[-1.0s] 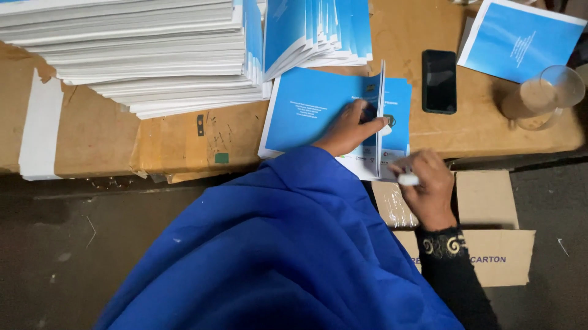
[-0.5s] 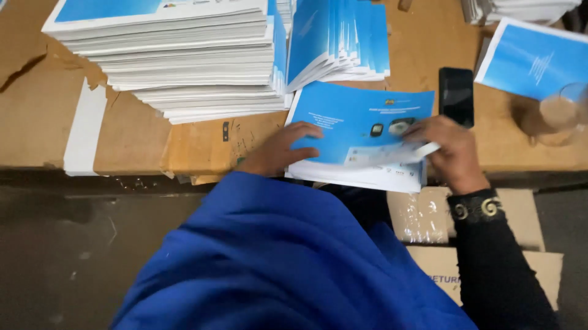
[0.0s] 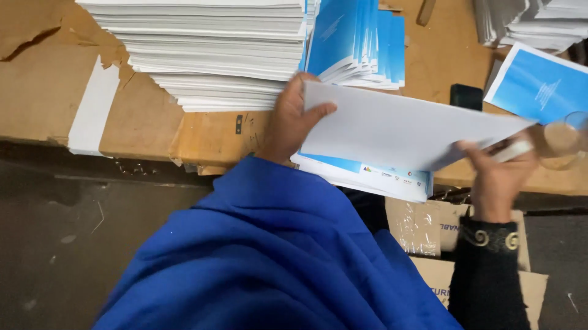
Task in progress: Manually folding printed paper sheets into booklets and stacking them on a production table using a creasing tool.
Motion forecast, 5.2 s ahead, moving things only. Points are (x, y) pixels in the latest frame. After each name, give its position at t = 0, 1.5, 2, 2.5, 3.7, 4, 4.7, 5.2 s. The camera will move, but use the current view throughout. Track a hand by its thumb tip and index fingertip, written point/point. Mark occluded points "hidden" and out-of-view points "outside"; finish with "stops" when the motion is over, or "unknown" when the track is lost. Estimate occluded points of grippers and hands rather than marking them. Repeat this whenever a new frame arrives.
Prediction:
blue and white printed booklet sheets: (400, 128) (356, 174) (368, 179) (365, 185) (352, 140) (354, 143) (347, 143) (349, 141)
small white creasing tool: (513, 151) (408, 198) (409, 210) (398, 212) (385, 128) (387, 128) (388, 160) (358, 107)
left hand: (336, 107)/(324, 82) (320, 130)/(325, 112) (358, 193)/(360, 170) (353, 182)/(348, 180) (319, 113)/(321, 115) (342, 135)/(346, 121) (362, 162)/(355, 124) (363, 159)/(356, 120)
right hand: (459, 142)/(493, 133) (398, 178)/(395, 160) (402, 188)/(401, 172) (378, 191)/(388, 173) (365, 135)/(385, 126) (363, 134)/(385, 124) (395, 162)/(389, 156) (360, 107)/(363, 106)

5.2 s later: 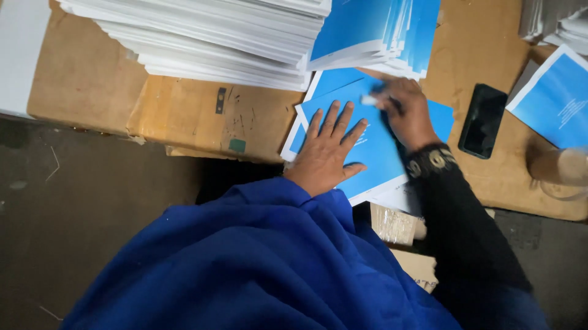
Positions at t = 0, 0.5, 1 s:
small white creasing tool: (371, 100) (403, 182) (408, 161)
left hand: (366, 166)/(367, 119) (367, 170)/(363, 121) (366, 180)/(357, 121)
right hand: (373, 101)/(376, 99) (408, 180)/(409, 180) (384, 170)/(395, 164)

